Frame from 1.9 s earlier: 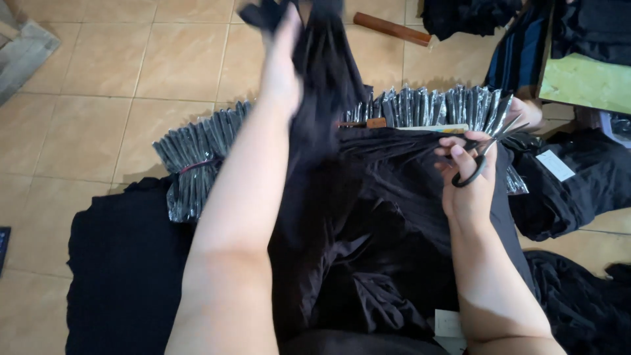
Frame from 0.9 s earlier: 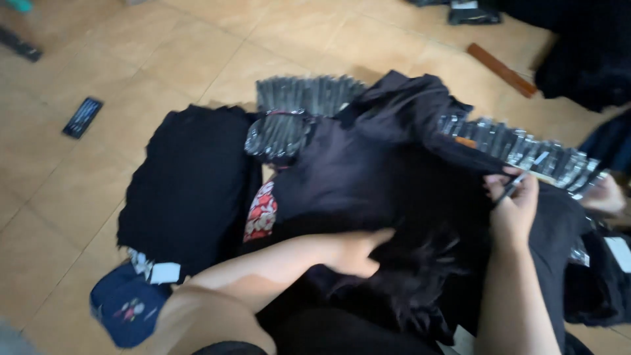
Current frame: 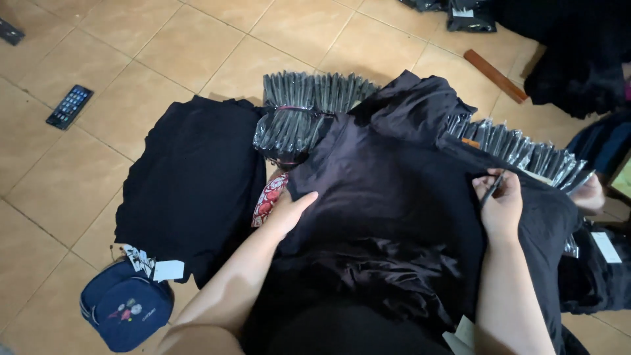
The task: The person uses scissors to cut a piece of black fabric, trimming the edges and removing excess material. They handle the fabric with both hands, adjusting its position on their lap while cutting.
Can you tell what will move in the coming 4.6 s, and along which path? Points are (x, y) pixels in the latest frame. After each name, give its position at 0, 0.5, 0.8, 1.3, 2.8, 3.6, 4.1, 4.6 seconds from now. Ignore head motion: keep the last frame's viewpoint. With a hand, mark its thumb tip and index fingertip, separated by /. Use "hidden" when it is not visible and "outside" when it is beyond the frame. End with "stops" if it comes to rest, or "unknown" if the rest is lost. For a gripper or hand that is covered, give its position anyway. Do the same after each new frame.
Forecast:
black-handled scissors: (492, 187) (509, 192) (521, 196) (526, 196) (402, 201) (404, 178) (411, 179) (410, 183)
bunch of black fabric garments: (409, 202) (444, 209) (443, 210) (446, 209) (445, 190) (460, 213) stops
left hand: (312, 196)/(305, 181) (374, 238)/(388, 233) (370, 238)/(386, 236) (360, 240)/(347, 189) (357, 204)/(336, 207) (358, 216)/(330, 158) (351, 201)/(355, 189) (336, 187)/(339, 188)
right hand: (479, 183)/(490, 174) (490, 184)/(508, 178) (501, 186)/(517, 182) (505, 190)/(518, 184) (376, 197)/(375, 183) (373, 183)/(388, 179) (379, 184)/(396, 181) (375, 189)/(394, 184)

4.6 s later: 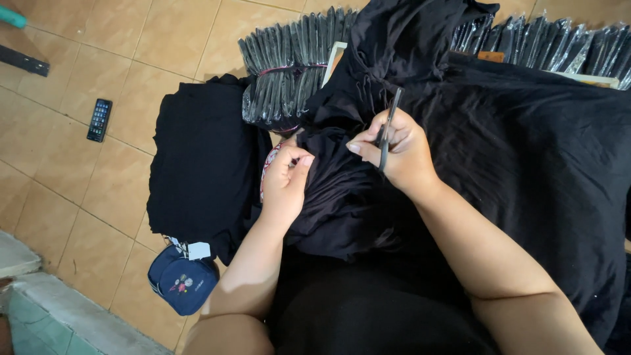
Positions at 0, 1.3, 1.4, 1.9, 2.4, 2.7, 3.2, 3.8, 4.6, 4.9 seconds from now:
black-handled scissors: (388, 128) (340, 167) (341, 165) (352, 147) (363, 144) (362, 144) (347, 164) (350, 153) (359, 143) (358, 144)
left hand: (310, 155)/(313, 156) (300, 157)/(304, 161) (297, 155)/(302, 158) (299, 164)/(299, 163) (344, 174)/(345, 156) (330, 165)/(332, 164) (305, 153)/(309, 153) (296, 152)/(298, 151) (315, 157)/(312, 144) (302, 146)/(302, 147)
right hand: (350, 147)/(369, 135) (371, 161)/(343, 153) (368, 162)/(345, 156) (343, 173)/(346, 147) (346, 161)/(352, 146) (345, 157)/(350, 143) (375, 161)/(357, 153) (364, 159)/(358, 151) (347, 159)/(346, 141) (348, 160)/(345, 143)

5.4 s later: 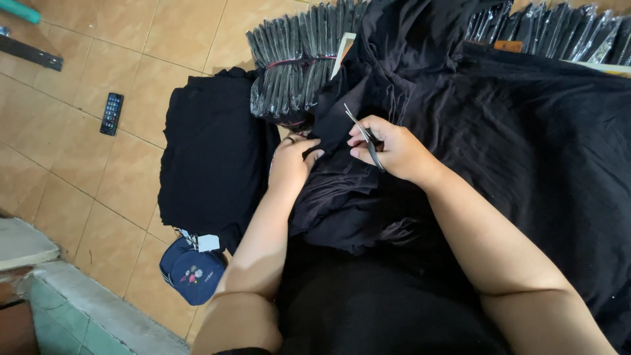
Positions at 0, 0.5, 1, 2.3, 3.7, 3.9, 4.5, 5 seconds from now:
black-handled scissors: (366, 136) (354, 143) (344, 153) (427, 76) (458, 70) (458, 62) (450, 57) (413, 86)
bunch of black fabric garments: (463, 143) (461, 141) (459, 141) (469, 144) (469, 138) (474, 131) (473, 120) (466, 120)
left hand: (320, 154)/(319, 141) (295, 142)/(294, 141) (304, 143)/(304, 144) (324, 161)/(319, 153) (361, 86)/(316, 67) (344, 95)/(322, 88) (337, 110)/(317, 89) (343, 124)/(335, 81)
right hand: (355, 154)/(353, 135) (347, 165)/(346, 132) (363, 164)/(342, 140) (417, 84)/(415, 68) (454, 69)/(448, 61) (453, 64)/(447, 56) (446, 62)/(438, 56) (382, 104)/(400, 88)

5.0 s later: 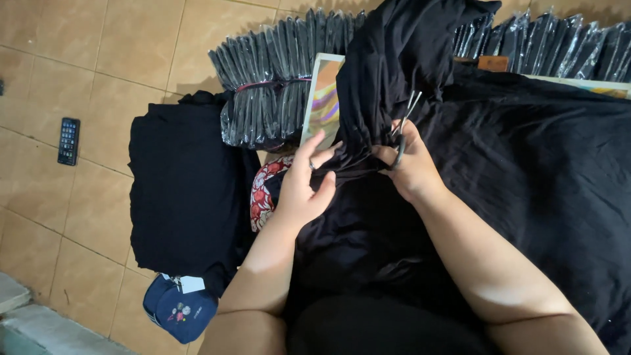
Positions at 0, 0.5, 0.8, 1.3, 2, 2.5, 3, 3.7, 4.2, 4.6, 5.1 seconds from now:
black-handled scissors: (403, 128) (379, 144) (392, 265) (532, 258) (428, 237) (565, 207) outside outside (616, 173) outside outside
bunch of black fabric garments: (458, 163) (477, 186) (551, 207) (429, 145) (528, 201) (459, 157) (502, 199) (499, 199) (504, 198) (504, 197) (509, 202)
left hand: (331, 174)/(322, 131) (316, 164)/(273, 135) (448, 143)/(459, 93) (607, 160)/(585, 97) (582, 184)/(625, 167) (591, 156)/(603, 132) (596, 150)/outside outside/(624, 141) (617, 121)/(609, 122) (616, 122)/(608, 124) outside/(624, 125)
right hand: (371, 147)/(389, 130) (356, 165)/(367, 139) (379, 287)/(383, 246) (495, 278)/(519, 249) (428, 245)/(422, 220) (546, 201)/(568, 184) (629, 155)/outside outside (590, 197)/outside (621, 198)/outside (629, 194)/outside

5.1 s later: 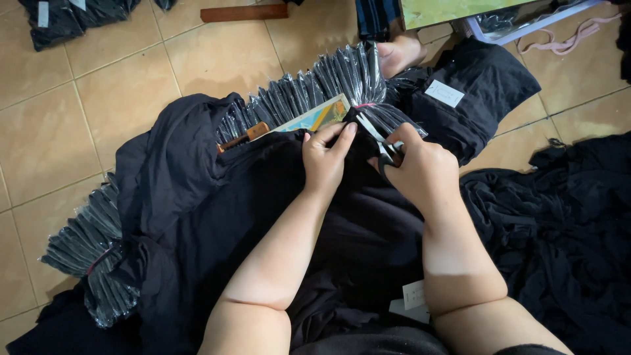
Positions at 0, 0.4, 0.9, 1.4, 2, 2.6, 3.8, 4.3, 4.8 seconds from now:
black-handled scissors: (382, 144) (382, 142) (385, 150) (385, 147) (410, 133) (424, 110) (433, 116) (402, 159) (400, 157)
left hand: (355, 124)/(354, 123) (362, 128)/(357, 124) (357, 127)/(355, 121) (364, 132)/(358, 123) (357, 128)/(356, 129) (383, 149)/(373, 134) (377, 146)/(369, 140) (361, 133)/(354, 132) (368, 140)/(362, 134)
right hand: (391, 163)/(396, 142) (395, 165)/(396, 140) (381, 171)/(399, 152) (386, 168)/(398, 146) (379, 143)/(403, 116) (396, 125)/(412, 113) (394, 127)/(419, 113) (398, 178)/(412, 162) (395, 175)/(407, 156)

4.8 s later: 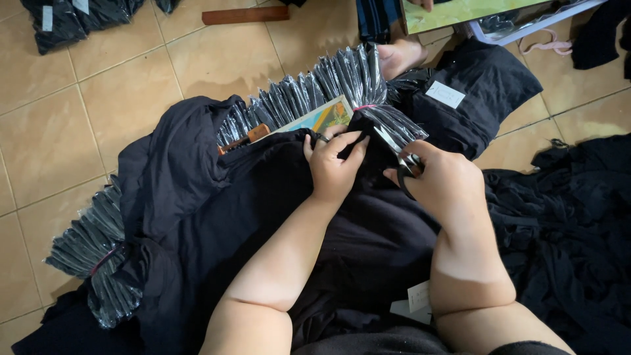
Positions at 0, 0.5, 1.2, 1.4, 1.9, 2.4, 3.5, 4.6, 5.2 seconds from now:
black-handled scissors: (401, 157) (402, 154) (406, 159) (404, 160) (407, 161) (402, 154) (388, 138) (401, 131) (392, 128)
left hand: (369, 140)/(363, 134) (371, 143)/(366, 136) (369, 141)/(366, 132) (365, 142)/(366, 131) (366, 142)/(364, 133) (370, 142)/(364, 134) (365, 135)/(363, 129) (363, 143)/(361, 135) (377, 153)/(365, 142)
right hand: (396, 175)/(408, 156) (398, 172)/(407, 149) (401, 181)/(410, 154) (399, 181)/(409, 158) (401, 181)/(412, 159) (398, 173)/(408, 148) (366, 152)/(381, 123) (373, 151)/(386, 124) (372, 137)/(381, 121)

